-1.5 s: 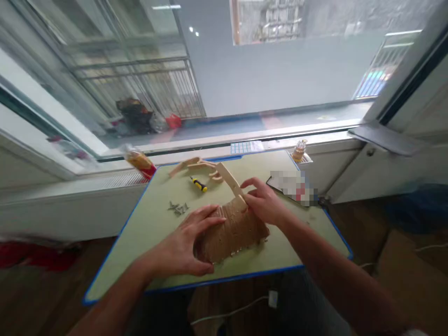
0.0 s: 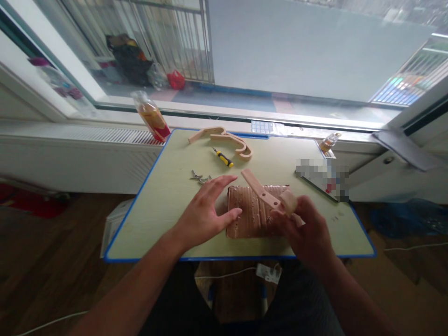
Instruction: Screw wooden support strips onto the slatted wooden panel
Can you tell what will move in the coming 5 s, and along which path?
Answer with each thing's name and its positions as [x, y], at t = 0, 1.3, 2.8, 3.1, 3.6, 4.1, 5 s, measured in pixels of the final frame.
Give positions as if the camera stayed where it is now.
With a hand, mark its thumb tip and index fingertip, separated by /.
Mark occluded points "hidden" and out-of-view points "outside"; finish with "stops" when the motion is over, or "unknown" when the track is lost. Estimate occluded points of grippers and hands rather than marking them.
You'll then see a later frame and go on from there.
curved wooden support strip: [270, 200] [250, 216] [247, 217] [256, 217] [253, 217] [248, 228] [250, 227]
left hand: [237, 209]/[236, 178] [232, 227]/[237, 200] [231, 223]/[235, 196] [231, 225]/[234, 197] unknown
right hand: [274, 213]/[286, 216] [246, 186]/[245, 188] [247, 219]/[245, 203] [256, 218]/[251, 203] [252, 216]/[245, 203] [246, 226]/[240, 210] [270, 198]/[265, 193]

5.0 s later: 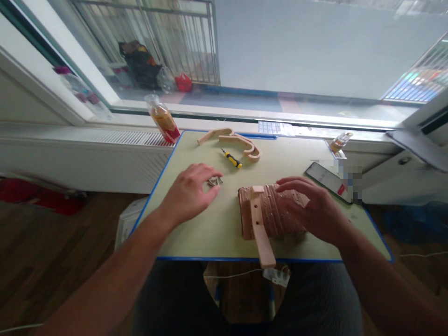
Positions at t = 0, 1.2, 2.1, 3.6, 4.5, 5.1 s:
yellow and black screwdriver: [233, 160] hidden [288, 184] [270, 210] [272, 202] [271, 201]
metal screw: hidden [244, 204] [252, 203] [255, 207] hidden hidden
left hand: [219, 187]/[223, 180] [242, 206]/[242, 208] [250, 205]/[251, 204] [255, 208]/[259, 205] stops

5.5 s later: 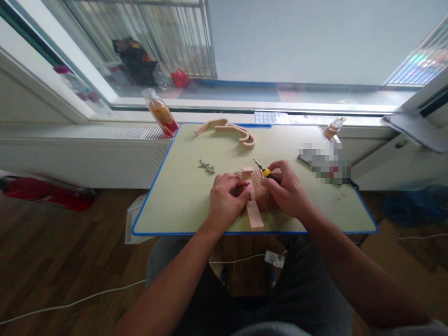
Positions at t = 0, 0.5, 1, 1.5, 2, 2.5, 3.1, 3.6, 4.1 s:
yellow and black screwdriver: [267, 173] [273, 150] [277, 142] [264, 145] [261, 145] stops
left hand: [248, 186]/[248, 185] [247, 188]/[247, 188] [251, 174]/[251, 176] [249, 170]/[248, 173] stops
right hand: [264, 181]/[266, 173] [269, 157]/[268, 151] [277, 148]/[275, 146] [268, 148]/[263, 147] [264, 148]/[258, 147] stops

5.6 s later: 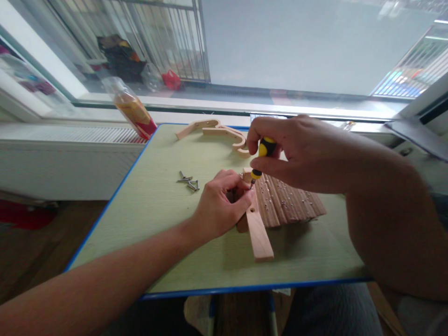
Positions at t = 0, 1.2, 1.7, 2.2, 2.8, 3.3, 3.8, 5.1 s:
left hand: [250, 191]/[247, 197] [250, 193]/[244, 199] [247, 198]/[248, 194] [249, 199]/[246, 195] [249, 193]/[247, 197] [248, 192]/[246, 197] [247, 192]/[245, 196] [238, 191]/[243, 172]
right hand: [262, 162]/[255, 158] [257, 168]/[255, 164] [255, 168]/[260, 165] [254, 165]/[262, 163] [256, 170]/[247, 159] [264, 175]/[255, 167] [253, 170]/[257, 165] [253, 166]/[259, 163]

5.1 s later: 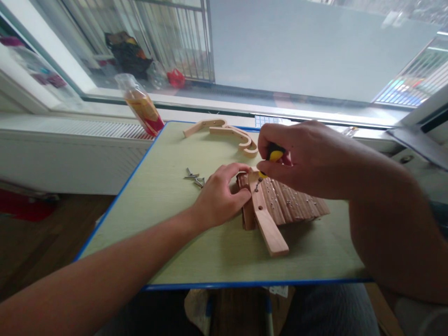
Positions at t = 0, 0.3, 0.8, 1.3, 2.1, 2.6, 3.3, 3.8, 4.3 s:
right hand: [265, 164]/[271, 162] [274, 172]/[270, 165] [269, 168]/[268, 163] [265, 165]/[271, 165] [262, 164]/[274, 165] [277, 173]/[267, 165] [263, 165]/[268, 159] [273, 172]/[265, 155] [266, 169]/[267, 161]

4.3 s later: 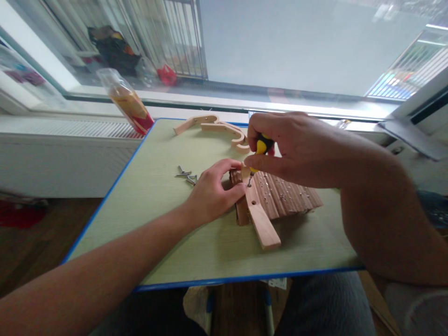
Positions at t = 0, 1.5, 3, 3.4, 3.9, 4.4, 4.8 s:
left hand: [244, 184]/[246, 170] [244, 184]/[244, 169] [259, 170]/[258, 157] [259, 172]/[258, 156] [256, 177]/[255, 162] [249, 192]/[249, 162] [249, 191]/[249, 164]
right hand: [254, 161]/[256, 154] [259, 160]/[247, 150] [264, 155]/[242, 118] [266, 147]/[259, 150] [253, 158]/[243, 148] [259, 163]/[263, 155] [256, 160]/[267, 154]

